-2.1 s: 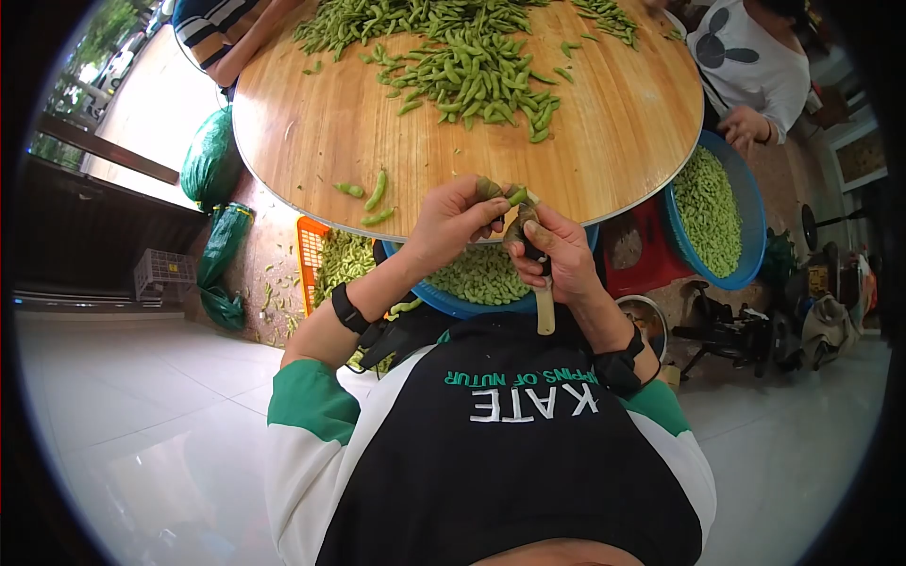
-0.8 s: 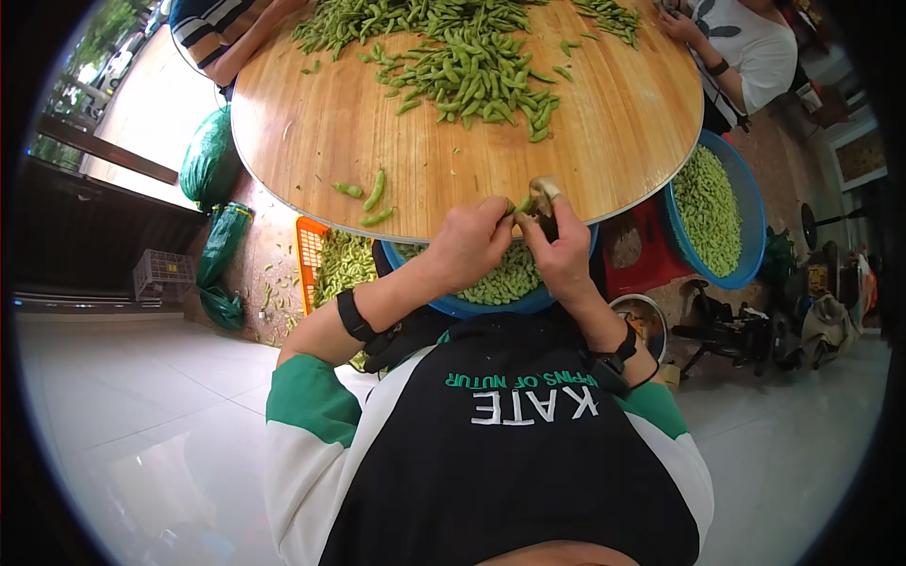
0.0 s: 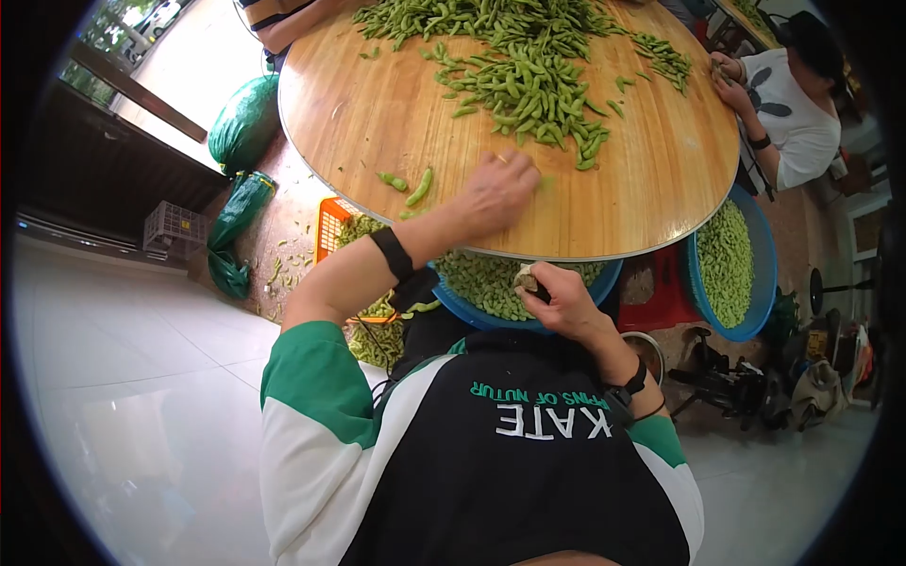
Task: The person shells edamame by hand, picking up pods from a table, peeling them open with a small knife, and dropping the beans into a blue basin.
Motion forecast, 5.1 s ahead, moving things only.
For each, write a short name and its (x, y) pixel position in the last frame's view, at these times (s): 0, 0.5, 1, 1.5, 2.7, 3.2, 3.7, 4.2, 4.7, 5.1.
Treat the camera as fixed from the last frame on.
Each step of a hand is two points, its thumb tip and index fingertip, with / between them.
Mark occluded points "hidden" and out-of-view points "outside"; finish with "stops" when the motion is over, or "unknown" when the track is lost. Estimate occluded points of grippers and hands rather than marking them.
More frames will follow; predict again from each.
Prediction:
small knife with cream handle: (537, 289) (549, 285) (560, 288) (555, 274) (566, 284) (578, 282) (575, 287) (567, 288) (576, 288) (576, 307)
green edamame pod: hidden hidden hidden (512, 187) (555, 237) (558, 251) (553, 252) (550, 257) (503, 257) hidden
left hand: (522, 193)/(526, 181) (301, 245)/(304, 234) (457, 113)/(459, 105) (497, 187)/(504, 187) (531, 242)/(539, 235) (548, 249)/(547, 248) (542, 255)/(540, 256) (534, 264)/(532, 253) (492, 256)/(491, 246) (508, 160)/(507, 154)
right hand: (522, 294)/(530, 284) (530, 290)/(538, 281) (540, 295)/(541, 279) (549, 233)/(534, 212) (566, 236)/(562, 233) (567, 253)/(565, 240) (563, 251)/(560, 250) (554, 258)/(550, 252) (555, 266)/(549, 258) (570, 250)/(557, 257)

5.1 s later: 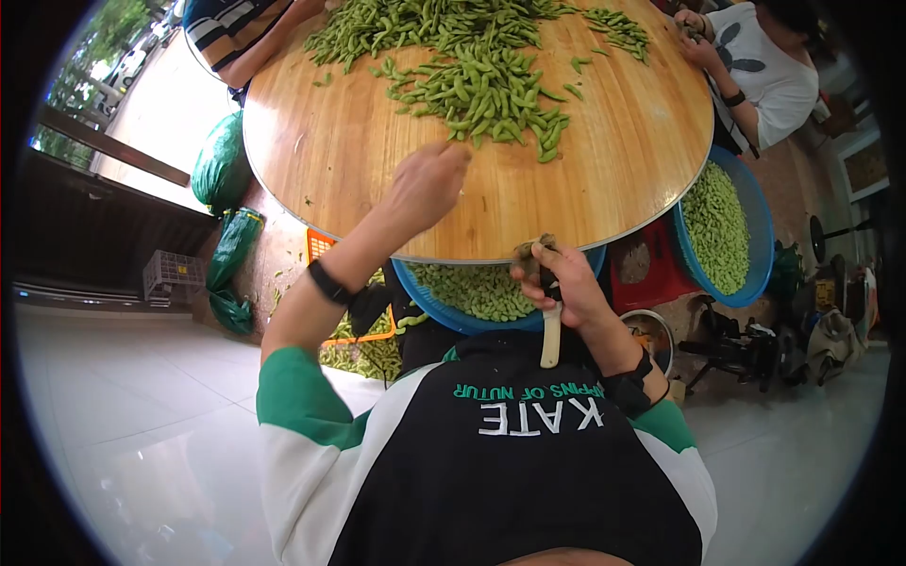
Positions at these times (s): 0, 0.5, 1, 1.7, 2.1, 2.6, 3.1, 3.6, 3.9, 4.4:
small knife with cream handle: (551, 306) (532, 314) (542, 266) (545, 291) (546, 293) (551, 307) (548, 297) (542, 273) (541, 278) (566, 289)
green edamame pod: hidden hidden (517, 189) (519, 215) (523, 219) (528, 224) (528, 233) (499, 277) hidden hidden
green edamame pod: hidden hidden hidden (491, 191) (491, 191) (491, 191) (491, 191) (491, 191) (491, 191) (535, 213)
left hand: (460, 169)/(459, 163) (476, 140)/(468, 127) (501, 201)/(495, 188) (508, 227)/(510, 223) (510, 232)/(511, 225) (516, 240)/(521, 233) (515, 239)/(511, 243) (478, 294)/(483, 286) (453, 227)/(440, 219) (528, 219)/(522, 220)
right hand: (536, 250)/(524, 258) (526, 254)/(502, 258) (540, 206)/(524, 198) (541, 235)/(519, 219) (542, 242)/(519, 224) (550, 242)/(529, 234) (539, 247)/(527, 244) (530, 271)/(535, 250) (521, 282)/(527, 262) (564, 238)/(547, 221)

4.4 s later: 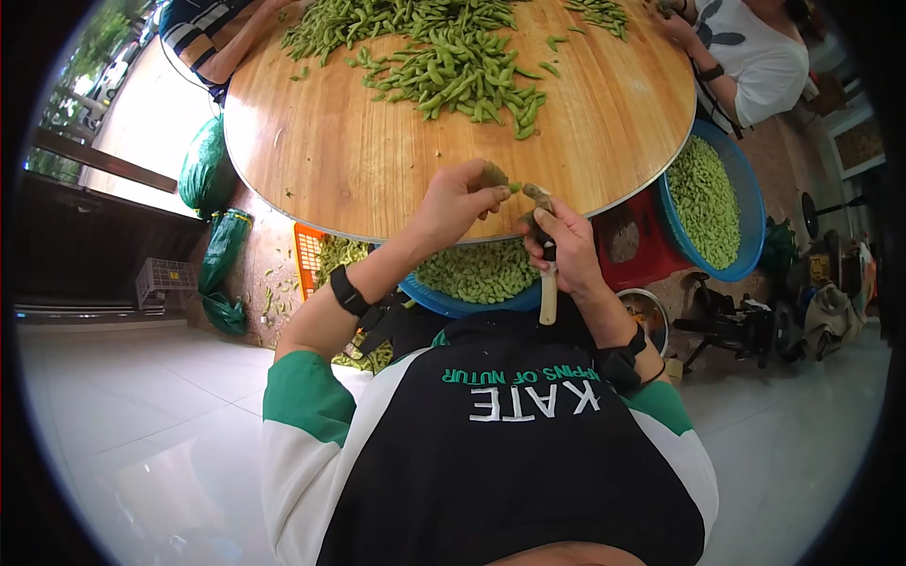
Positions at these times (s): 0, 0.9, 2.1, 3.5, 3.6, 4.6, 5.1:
small knife with cream handle: (548, 263) (538, 277) (529, 242) (539, 250) (537, 252) (529, 261) (529, 264)
green edamame pod: (511, 187) (506, 209) (504, 225) hidden hidden hidden hidden
left hand: (504, 194)/(499, 195) (496, 209)/(497, 207) (494, 238)/(494, 235) (376, 205)/(378, 194) (414, 152)/(416, 145) (490, 196)/(494, 200) (488, 202)/(494, 199)
right hand: (542, 211)/(526, 196) (527, 227)/(510, 213) (513, 241)/(521, 213) (527, 205)/(512, 198) (523, 206)/(510, 199) (519, 207)/(499, 198) (517, 212)/(499, 197)

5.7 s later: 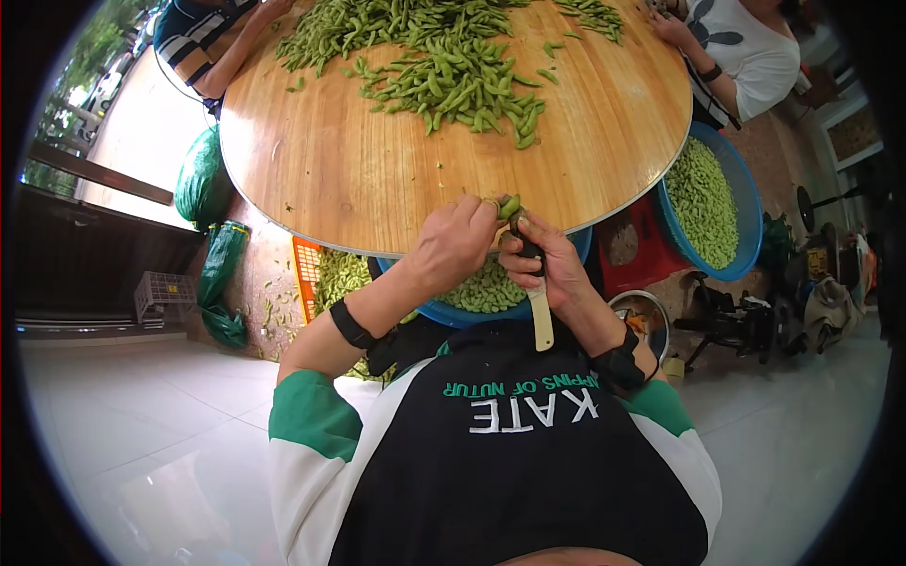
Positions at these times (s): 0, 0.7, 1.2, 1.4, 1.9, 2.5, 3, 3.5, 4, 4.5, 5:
small knife with cream handle: (535, 284) (533, 248) (535, 172) (528, 161) (500, 253) (540, 259) (530, 278) (534, 288) (533, 291) (537, 294) (538, 296)
green edamame pod: (508, 208) (491, 256) hidden hidden hidden hidden hidden hidden hidden hidden hidden
green edamame pod: hidden hidden hidden hidden hidden (500, 167) (499, 201) (491, 216) (491, 217) (496, 215) (510, 221)
left hand: (500, 222)/(493, 212) (470, 267)/(472, 257) (451, 236)/(453, 224) (474, 202)/(475, 193) (452, 112)/(450, 98) (485, 174)/(493, 183) (487, 215)/(492, 217) (486, 237)/(477, 223) (485, 234)/(487, 219) (494, 234)/(495, 230) (491, 215)/(494, 229)
right hand: (527, 220)/(510, 211) (512, 258)/(513, 234) (535, 181)/(535, 164) (529, 167)/(531, 153) (509, 260)/(507, 244) (530, 200)/(510, 189) (517, 222)/(500, 218) (517, 231)/(496, 211) (512, 236)/(492, 215) (523, 232)/(503, 217) (523, 241)/(507, 232)

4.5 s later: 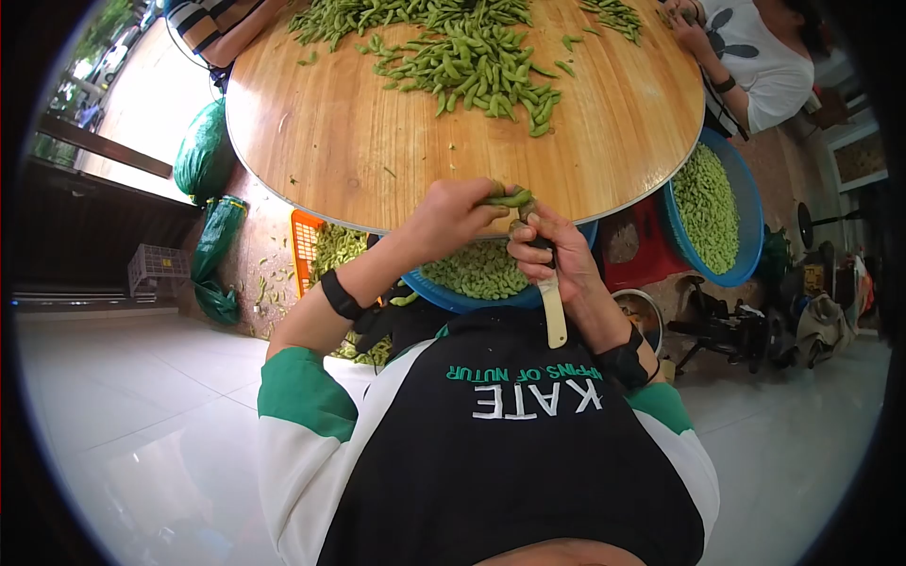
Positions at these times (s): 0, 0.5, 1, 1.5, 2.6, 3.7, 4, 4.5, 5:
small knife with cream handle: (546, 282) (548, 284) (560, 281) (557, 282) (559, 270) (559, 273) (541, 255) (547, 290) (544, 258)
green edamame pod: (510, 200) (523, 206) (525, 213) (524, 210) (528, 222) (518, 237) hidden hidden hidden
left hand: (506, 218)/(507, 214) (505, 198)/(506, 214) (523, 219)/(530, 211) (516, 210)/(521, 208) (518, 223)/(523, 231) (511, 251)/(510, 238) (410, 261)/(401, 250) (430, 113)/(423, 111) (504, 198)/(503, 189)
right hand: (536, 218)/(518, 201) (535, 227)/(520, 217) (539, 237)/(522, 217) (544, 232)/(524, 214) (543, 223)/(532, 218) (525, 251)/(523, 247) (523, 263)/(515, 255) (536, 238)/(517, 240) (539, 204)/(519, 185)

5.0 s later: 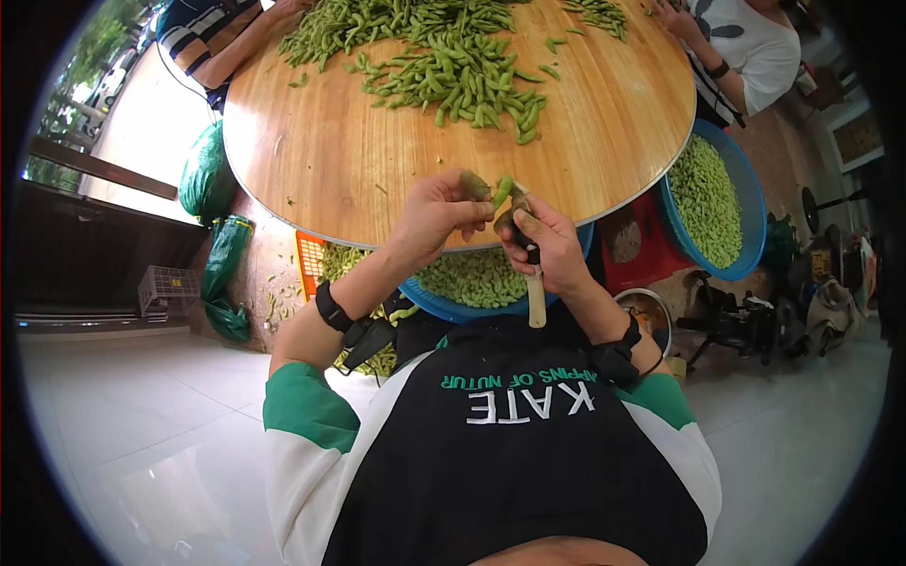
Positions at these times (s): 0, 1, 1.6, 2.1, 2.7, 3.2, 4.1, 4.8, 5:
small knife with cream handle: (532, 266) (539, 277) (538, 284) (544, 240) (524, 236) (556, 236) (573, 259) (532, 247) (528, 252)
green edamame pod: (501, 192) (508, 205) (513, 196) (518, 210) hidden hidden hidden hidden hidden
green edamame pod: hidden hidden hidden hidden hidden hidden hidden (478, 157) (493, 175)
left hand: (488, 209)/(486, 200) (493, 216)/(500, 206) (499, 216)/(494, 205) (502, 219)/(501, 214) (355, 287)/(353, 287) (506, 120)/(507, 114) (447, 102)/(441, 97) (463, 166)/(466, 166) (477, 188)/(481, 187)
right hand: (523, 212)/(504, 195) (527, 224)/(506, 214) (532, 211)/(517, 208) (522, 219)/(523, 207) (509, 245)/(515, 236) (534, 237)/(537, 234) (564, 220)/(550, 207) (518, 198)/(504, 179) (512, 203)/(494, 191)

